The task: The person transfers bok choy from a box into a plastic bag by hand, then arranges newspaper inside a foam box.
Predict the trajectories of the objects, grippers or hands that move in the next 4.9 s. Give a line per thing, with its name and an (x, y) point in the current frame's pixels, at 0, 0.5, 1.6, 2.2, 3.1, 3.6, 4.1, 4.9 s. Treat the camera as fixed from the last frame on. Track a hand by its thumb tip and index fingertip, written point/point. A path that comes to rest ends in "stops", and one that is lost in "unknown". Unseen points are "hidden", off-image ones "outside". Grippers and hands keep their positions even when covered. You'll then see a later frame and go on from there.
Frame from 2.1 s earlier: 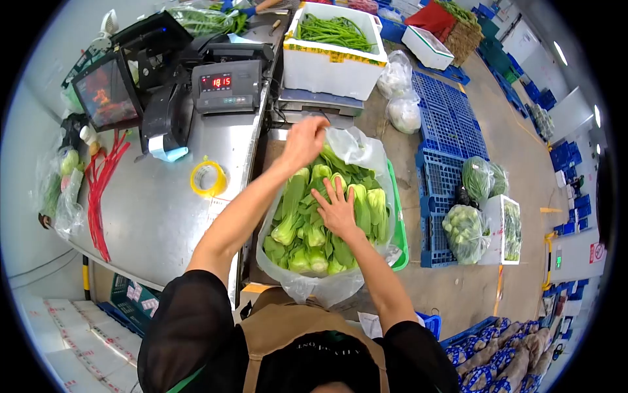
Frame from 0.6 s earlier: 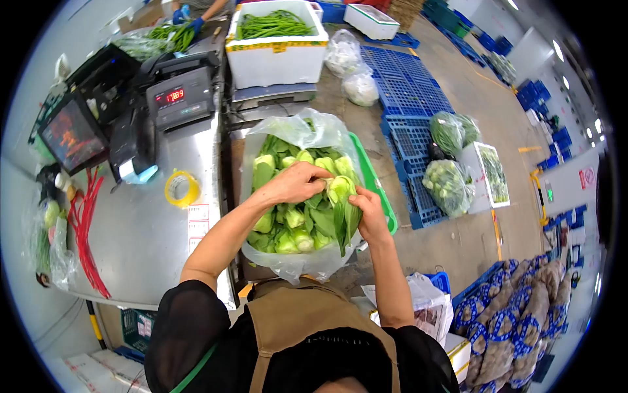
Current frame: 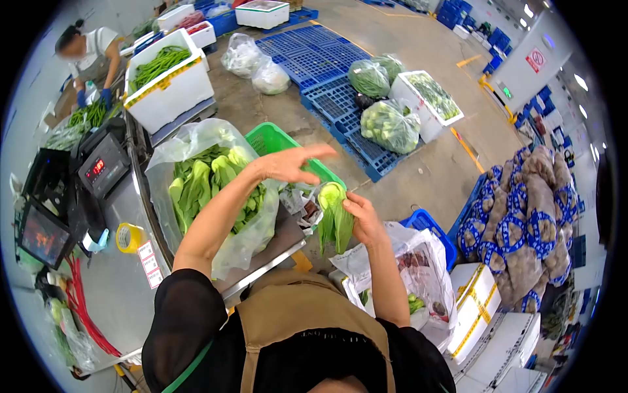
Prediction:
bok choy head with long leaves: (334, 212) (359, 237) (359, 234) (347, 226) (348, 218) (318, 222) (169, 194) (174, 196)
left hand: (315, 184)/(334, 156) (340, 225)/(358, 220) (340, 204)/(343, 193) (337, 196)/(336, 185) (318, 163)/(310, 167) (268, 187)/(265, 181) (149, 151)/(147, 152) (159, 161)/(151, 153)
right hand: (345, 201)/(334, 193) (361, 217)/(349, 217) (355, 217)/(337, 211) (341, 219)/(343, 202) (333, 227)/(338, 193) (326, 210)/(317, 187) (168, 191)/(169, 175) (265, 203)/(260, 192)

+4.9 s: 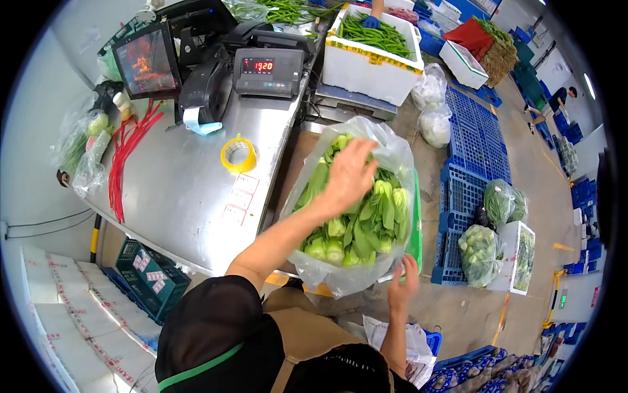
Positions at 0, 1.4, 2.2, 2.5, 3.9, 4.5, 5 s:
bok choy head: hidden (366, 392) (419, 387) (448, 356) (401, 243) (414, 307) (418, 322)
bok choy head: hidden (364, 382) (409, 364) (431, 328) (382, 198) stops
left hand: (376, 163)/(375, 146) (378, 388)/(379, 385) (437, 372)/(430, 371) (460, 342)/(459, 335) (405, 237)/(413, 224) (417, 290)/(423, 284) (447, 241)/(450, 224)
right hand: (400, 269)/(406, 258) (367, 386)/outside (411, 391)/(416, 379) (443, 350)/(447, 340) (403, 248)/(410, 234) (416, 300)/(423, 277) (430, 318)/(432, 290)

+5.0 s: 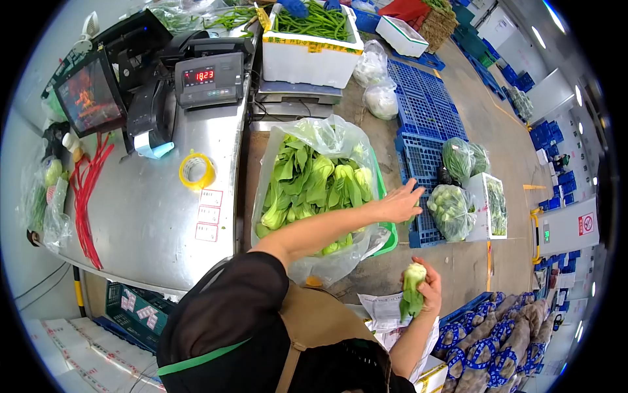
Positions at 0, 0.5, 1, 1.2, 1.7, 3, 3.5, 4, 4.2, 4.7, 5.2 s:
bok choy head: (412, 289) (353, 218) (358, 219) (359, 198) (363, 189) hidden hidden hidden hidden hidden hidden
clear plastic bag of bok choy: (316, 194) (316, 194) (316, 194) (317, 201) (319, 201) (369, 234) stops
newspaper sheets: (394, 326) (394, 326) (394, 326) (394, 326) (394, 326) (396, 365) (394, 360) (405, 366) (394, 362) (404, 366) (383, 360)
left hand: (419, 208)/(418, 192) (331, 207)/(332, 196) (329, 213)/(329, 209) (334, 250)/(335, 247) (345, 271)/(345, 268) (405, 322)/(405, 313) (389, 376)/(388, 373) (430, 344)/(432, 344) (393, 345)/(393, 345) (434, 357)/(437, 355) (395, 364)/(393, 363)
right hand: (422, 282)/(417, 257) (360, 207)/(359, 192) (363, 205)/(360, 193) (362, 191)/(365, 181) (329, 191)/(334, 177) outside (366, 356)/(373, 355) (409, 389)/(417, 387) (389, 385)/(393, 383) (419, 386)/(426, 388) (364, 377)/(367, 373)

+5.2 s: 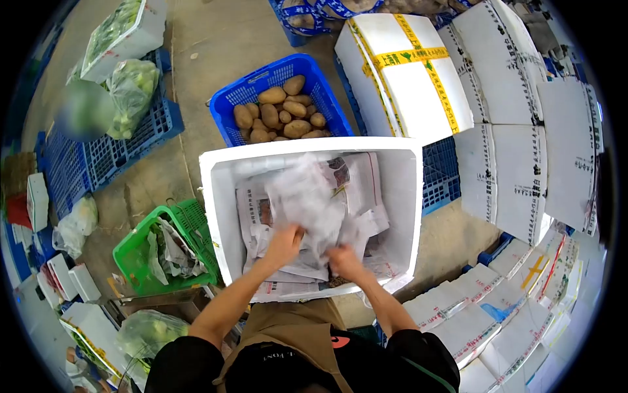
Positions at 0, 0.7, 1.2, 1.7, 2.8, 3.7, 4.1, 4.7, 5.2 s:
newspaper sheets: (310, 216) (308, 229) (306, 228) (306, 220) (315, 216) (318, 224) (319, 221) (347, 224) (373, 207)
left hand: (300, 236)/(301, 233) (259, 308)/(256, 309) (259, 241)/(240, 230) (276, 227)/(252, 219) (300, 225)/(283, 220) (272, 215)/(270, 223) (282, 214)/(280, 222) (320, 229)/(302, 216) (337, 271)/(318, 250)
right hand: (334, 260)/(327, 255) (385, 279)/(377, 271) (375, 233)/(390, 224) (347, 202)/(365, 200) (328, 208)/(333, 203) (358, 193)/(365, 194) (347, 191)/(346, 195) (357, 217)/(360, 223) (395, 239)/(399, 239)

